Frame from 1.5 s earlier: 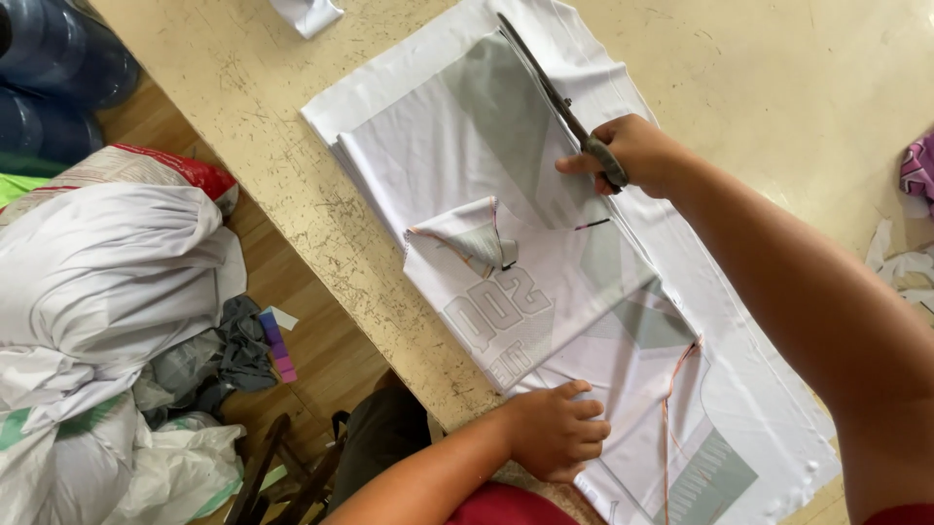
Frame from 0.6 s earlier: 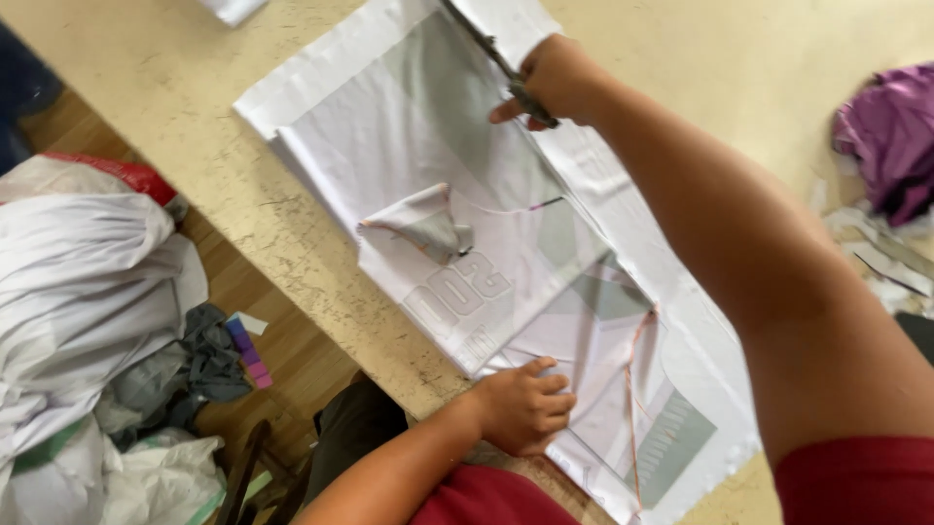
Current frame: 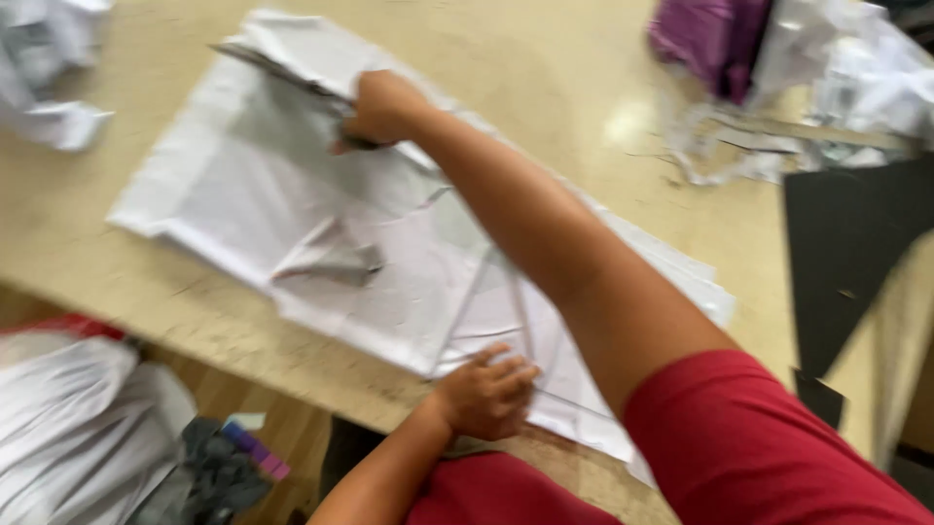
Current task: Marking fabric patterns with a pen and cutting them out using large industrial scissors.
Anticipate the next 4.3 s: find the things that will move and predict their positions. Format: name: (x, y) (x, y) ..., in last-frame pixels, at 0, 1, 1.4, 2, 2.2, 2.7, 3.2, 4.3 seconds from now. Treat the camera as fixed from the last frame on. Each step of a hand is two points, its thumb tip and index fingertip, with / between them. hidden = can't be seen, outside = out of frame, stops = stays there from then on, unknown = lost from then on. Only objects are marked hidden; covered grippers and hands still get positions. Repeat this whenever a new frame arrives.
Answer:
large metal scissors: (314, 90) (215, 78) (240, 351) (100, 315) (104, 275) (126, 250) (159, 206) (204, 130)
small white fabric strip: (178, 146) (178, 146) (178, 146) (173, 110) (162, 103) (162, 102) (167, 106) (173, 106)
left hand: (527, 409)/(527, 391) (131, 212)/(120, 184) (125, 238)/(133, 215) (122, 217)/(119, 212) (114, 215)/(112, 212) (113, 214)/(111, 209) (117, 215)/(121, 210) (118, 216)/(117, 214)
right hand: (336, 141)/(377, 122) (192, 144)/(237, 158) (200, 408)/(243, 407) (33, 345)/(49, 364) (28, 300)/(47, 322) (59, 263)/(77, 289) (96, 227)/(114, 250) (160, 146)/(179, 174)

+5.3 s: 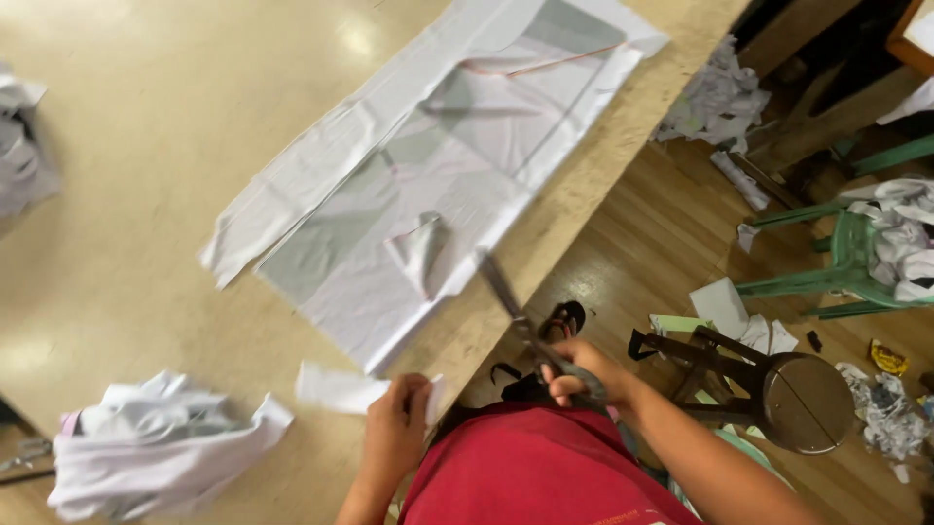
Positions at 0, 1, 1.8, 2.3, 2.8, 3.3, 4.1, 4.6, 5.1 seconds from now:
large metal scissors: (534, 338) (812, 278) (779, 55) outside outside outside outside stops
white and grey printed fabric panel: (445, 197) (445, 197) (445, 197) (453, 204) (405, 245) (378, 267) stops
small white fabric strip: (358, 391) (708, 213) hidden hidden hidden hidden hidden hidden hidden
small black pattern template: hidden hidden outside outside outside outside outside outside (579, 1)
left hand: (426, 387)/(428, 380) (713, 190)/(722, 192) (638, 74)/(636, 74) (606, 98)/(598, 95) (470, 174)/(468, 176) (531, 92)/(517, 76) (548, 63)/(520, 53) (596, 61)/(581, 59) (545, 52)/(532, 49)
right hand: (550, 391)/(551, 383) (786, 317)/(796, 328) (788, 109)/(786, 105) (731, 29)/(730, 29) (695, 16)/(701, 12) (675, 2)/outside outside outside (586, 2)/outside

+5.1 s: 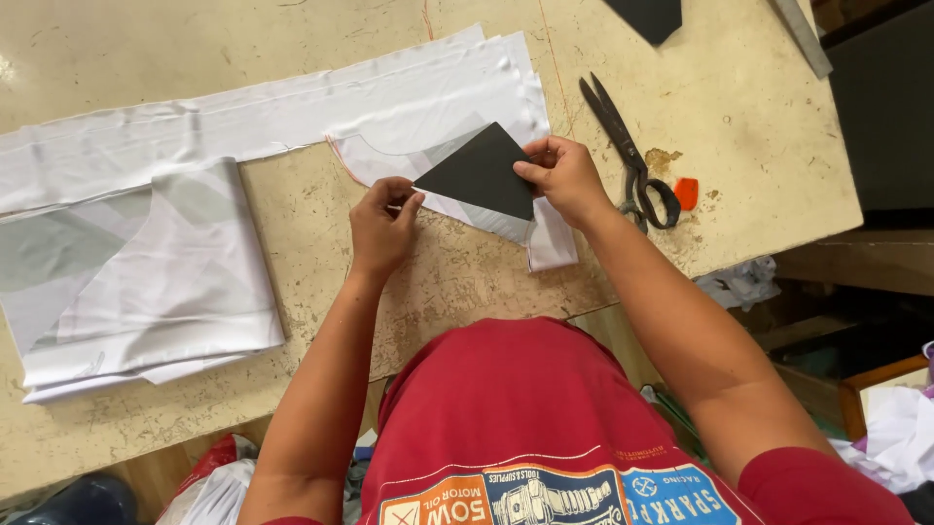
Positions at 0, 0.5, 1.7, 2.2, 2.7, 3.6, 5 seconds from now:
small black pattern template: (485, 172) (482, 187) (471, 188) stops
left hand: (421, 196)/(409, 182) (415, 194)/(410, 194) (403, 197)/(403, 200) stops
right hand: (515, 166)/(524, 155) (521, 178)/(520, 169) (509, 174)/(504, 164) (507, 177)/(504, 165) stops

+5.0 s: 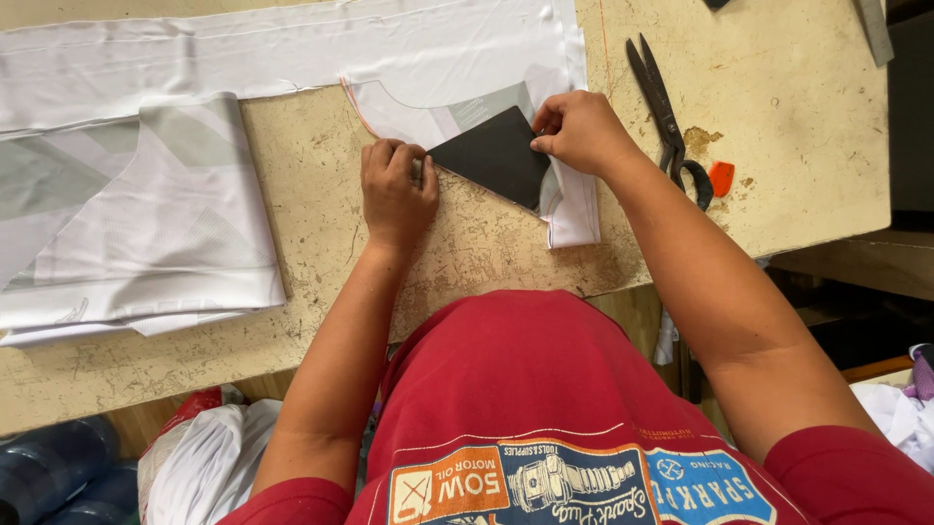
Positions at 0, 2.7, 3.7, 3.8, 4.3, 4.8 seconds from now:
orange tailor's chalk: (721, 178) hidden (575, 187) (580, 188) (576, 189) (557, 187)
left hand: (424, 158)/(421, 159) (518, 187)/(529, 177) (523, 205)/(524, 159) stops

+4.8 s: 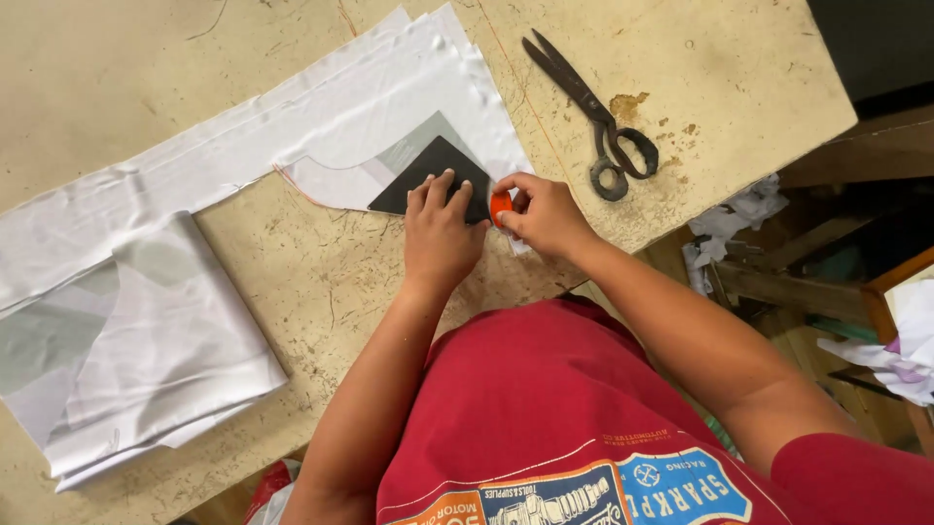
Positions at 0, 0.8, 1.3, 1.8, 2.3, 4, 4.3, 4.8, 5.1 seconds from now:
orange tailor's chalk: (501, 207) (510, 152) (507, 243) (489, 162) (441, 125) (400, 234) (657, 82) (658, 97) (658, 97)
left hand: (486, 226)/(468, 186) (483, 227)/(468, 188) (484, 225)/(468, 188) (485, 227)/(469, 189) (484, 226)/(468, 190) (494, 223)/(476, 187) (484, 225)/(465, 194) (431, 229)/(415, 207) (436, 231)/(386, 200)
right hand: (504, 216)/(495, 193) (507, 159)/(521, 137) (507, 237)/(502, 227) (502, 168)/(485, 147) (447, 133)/(431, 117) (424, 207)/(428, 178) (663, 83)/(675, 67) (442, 221)/(452, 157) (444, 215)/(447, 144)

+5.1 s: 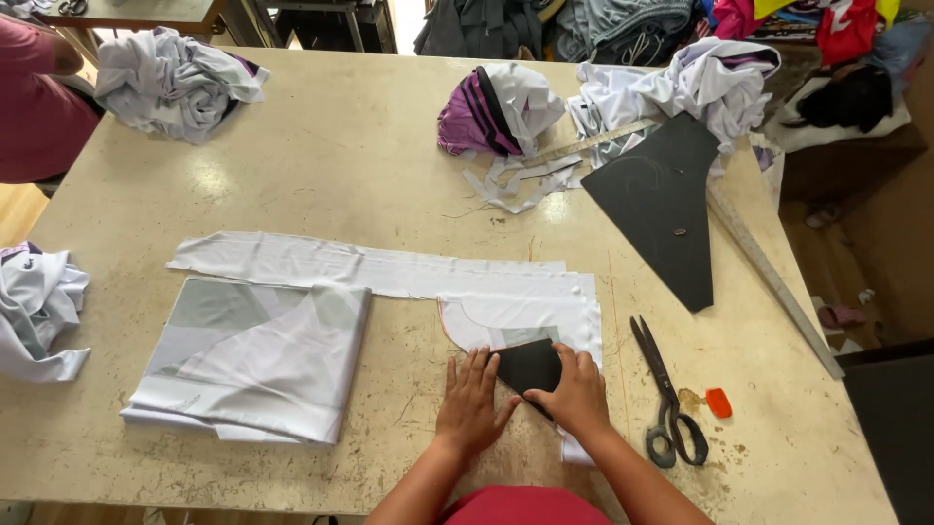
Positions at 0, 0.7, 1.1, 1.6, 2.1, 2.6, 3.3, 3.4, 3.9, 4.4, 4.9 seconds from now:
large metal scissors: (665, 397) (665, 397) (668, 393) (622, 501) (561, 524) (560, 479) (554, 465) (552, 465) (537, 451) (539, 427) (555, 441)
small black pattern template: (528, 367) (724, 364) (710, 372) stops
left hand: (520, 399)/(498, 357) (523, 394)/(501, 357) (526, 403)/(515, 375) (516, 417)/(521, 389) (535, 426)/(550, 400) (538, 428)/(553, 400) (537, 425)/(555, 398) (537, 424)/(555, 398) (534, 422)/(553, 398) stops
right hand: (528, 393)/(556, 349) (735, 390)/(740, 379) (667, 443)/(683, 422) outside outside (532, 518)/outside (518, 505)/(534, 523) (511, 503)/(529, 521) (489, 478)/(501, 500) (495, 452)/(505, 474) (516, 460)/(524, 486)

